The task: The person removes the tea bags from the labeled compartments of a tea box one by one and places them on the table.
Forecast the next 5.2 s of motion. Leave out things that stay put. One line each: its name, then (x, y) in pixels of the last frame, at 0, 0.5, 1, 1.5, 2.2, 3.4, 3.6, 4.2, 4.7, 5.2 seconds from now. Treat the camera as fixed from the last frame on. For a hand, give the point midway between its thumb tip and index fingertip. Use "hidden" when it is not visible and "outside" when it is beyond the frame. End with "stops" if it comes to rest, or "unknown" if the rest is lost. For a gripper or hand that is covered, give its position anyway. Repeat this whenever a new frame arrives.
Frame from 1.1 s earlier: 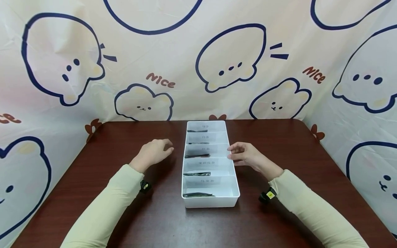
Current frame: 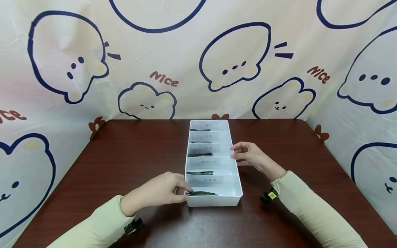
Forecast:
green tea bag packet: (202, 193) (202, 192) (201, 190) (184, 149) (173, 129) (180, 143) stops
left hand: (186, 196) (184, 197) (183, 191) (172, 139) (162, 122) (171, 138) (170, 138) (171, 139) (170, 131) (175, 138)

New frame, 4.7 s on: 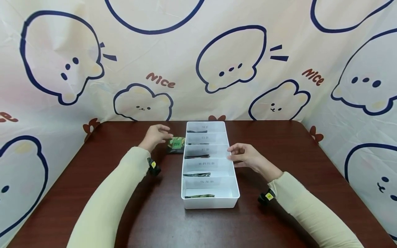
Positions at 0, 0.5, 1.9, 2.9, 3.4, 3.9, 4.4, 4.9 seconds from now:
green tea bag packet: (200, 196) (200, 196) (198, 192) (158, 114) (156, 135) (157, 141) (156, 144) (158, 145)
left hand: (167, 133) (172, 139) (183, 193) (145, 107) (145, 129) (146, 135) (146, 139) (147, 140)

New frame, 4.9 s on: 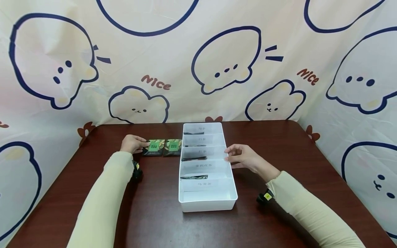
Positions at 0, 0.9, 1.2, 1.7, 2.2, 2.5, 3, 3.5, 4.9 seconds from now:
teal floral tea bag packet: (194, 178) (194, 178) (194, 178) (194, 178) (194, 178) (194, 178) (196, 176) (196, 177) (141, 128)
left hand: (144, 143) (144, 143) (142, 138) (159, 142) (179, 177) (181, 180) (180, 181) (179, 182) (129, 121)

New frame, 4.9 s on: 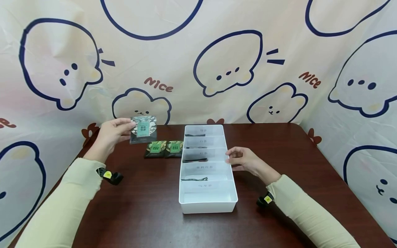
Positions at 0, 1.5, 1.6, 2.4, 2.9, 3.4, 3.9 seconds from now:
teal floral tea bag packet: (143, 130) (135, 147) stops
left hand: (131, 122) (127, 143) (125, 143) (126, 146) (126, 147) (126, 142) (136, 127)

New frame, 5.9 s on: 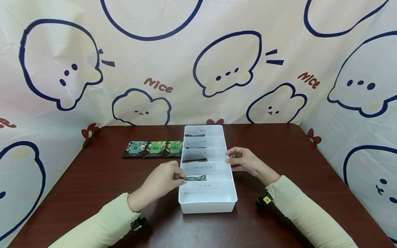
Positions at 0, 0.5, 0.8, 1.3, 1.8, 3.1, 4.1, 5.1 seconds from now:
teal floral tea bag packet: (195, 178) (195, 176) (187, 161) (164, 141) (163, 158) (170, 169) stops
left hand: (181, 182) (181, 177) (174, 154) (152, 135) (152, 152) (160, 162) (161, 162) (180, 155)

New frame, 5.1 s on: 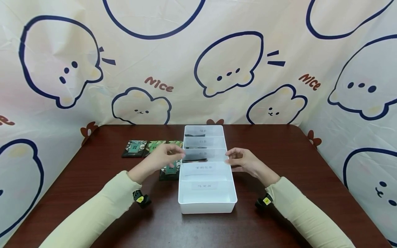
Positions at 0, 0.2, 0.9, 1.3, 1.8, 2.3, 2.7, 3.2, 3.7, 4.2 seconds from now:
red tea bag packet: (195, 161) (195, 161) (196, 160) (196, 159) (195, 152) (184, 137) (161, 141) (147, 159) (146, 169) (147, 170)
left hand: (181, 155) (184, 161) (183, 165) (180, 165) (180, 153) (166, 131) (148, 132) (136, 149) (138, 159) (139, 161)

